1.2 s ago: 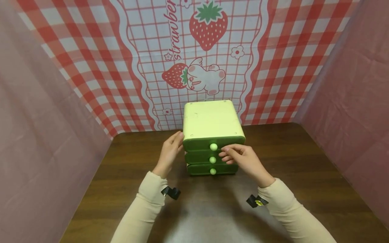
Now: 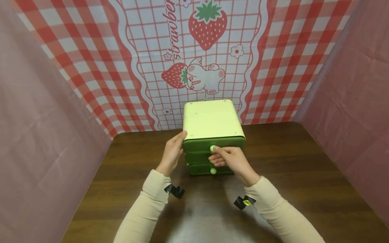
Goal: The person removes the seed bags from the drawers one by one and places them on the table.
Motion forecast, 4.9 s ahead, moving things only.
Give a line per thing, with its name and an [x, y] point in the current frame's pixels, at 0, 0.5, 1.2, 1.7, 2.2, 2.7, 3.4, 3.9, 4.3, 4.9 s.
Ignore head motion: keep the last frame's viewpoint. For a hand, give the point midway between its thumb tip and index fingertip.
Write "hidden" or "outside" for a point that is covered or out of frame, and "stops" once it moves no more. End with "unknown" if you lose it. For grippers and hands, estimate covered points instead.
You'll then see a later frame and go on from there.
green plastic drawer with round knob: [214, 144] [216, 148] [217, 155] [219, 161] [220, 165] stops
right hand: [215, 150] [217, 157] [219, 172] [221, 184] [222, 194] [223, 196] [232, 195] [261, 184] [259, 154] [226, 151]

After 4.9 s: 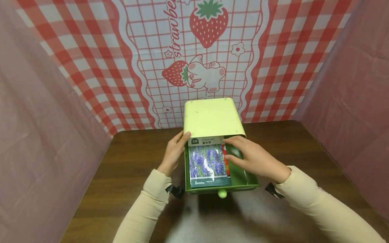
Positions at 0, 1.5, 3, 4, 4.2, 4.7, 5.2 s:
lavender seed packet: [208, 161] [207, 163] [207, 162] [213, 161] [215, 161] [222, 169] [240, 144]
right hand: [227, 150] [216, 156] [224, 151] [228, 155] [231, 155] [234, 163] [251, 141]

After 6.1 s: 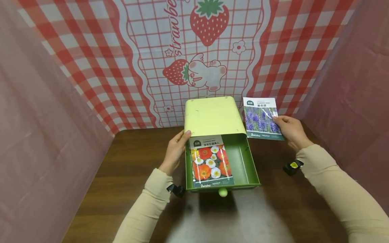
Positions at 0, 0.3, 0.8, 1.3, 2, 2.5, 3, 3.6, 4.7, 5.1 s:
lavender seed packet: [263, 119] [259, 125] [258, 138] [258, 143] [256, 145] stops
right hand: [274, 118] [271, 123] [270, 136] [267, 141] [266, 144] [262, 147] [261, 147] [261, 145] [249, 122] [231, 141]

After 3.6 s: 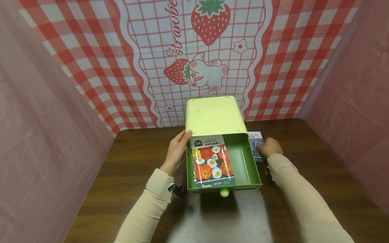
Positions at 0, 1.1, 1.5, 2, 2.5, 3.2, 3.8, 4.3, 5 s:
right hand: [263, 145] [251, 122] [233, 141] [220, 155] [220, 160] [218, 160] [221, 150] [226, 147] [227, 147]

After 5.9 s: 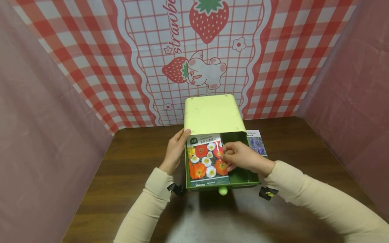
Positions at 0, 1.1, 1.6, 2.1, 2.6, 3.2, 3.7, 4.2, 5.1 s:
orange and white poppy seed packet: [207, 160] [216, 159] [223, 158] [227, 163] [235, 162] [246, 152] [266, 122] [281, 116] [277, 132]
right hand: [224, 157] [231, 147] [238, 146] [242, 151] [251, 148] [262, 140] [285, 117] [296, 114] [295, 130]

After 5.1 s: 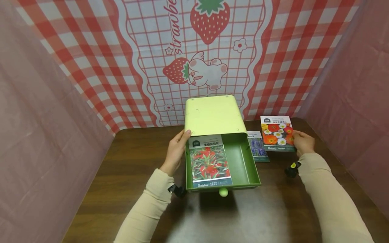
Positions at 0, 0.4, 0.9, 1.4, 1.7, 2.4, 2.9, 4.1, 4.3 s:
orange and white poppy seed packet: [278, 133] [278, 142] [275, 144] [274, 144] [273, 145] [272, 147] [273, 147] [268, 153] [268, 153]
right hand: [296, 131] [295, 138] [293, 140] [289, 142] [287, 146] [286, 149] [287, 143] [257, 119] [247, 125]

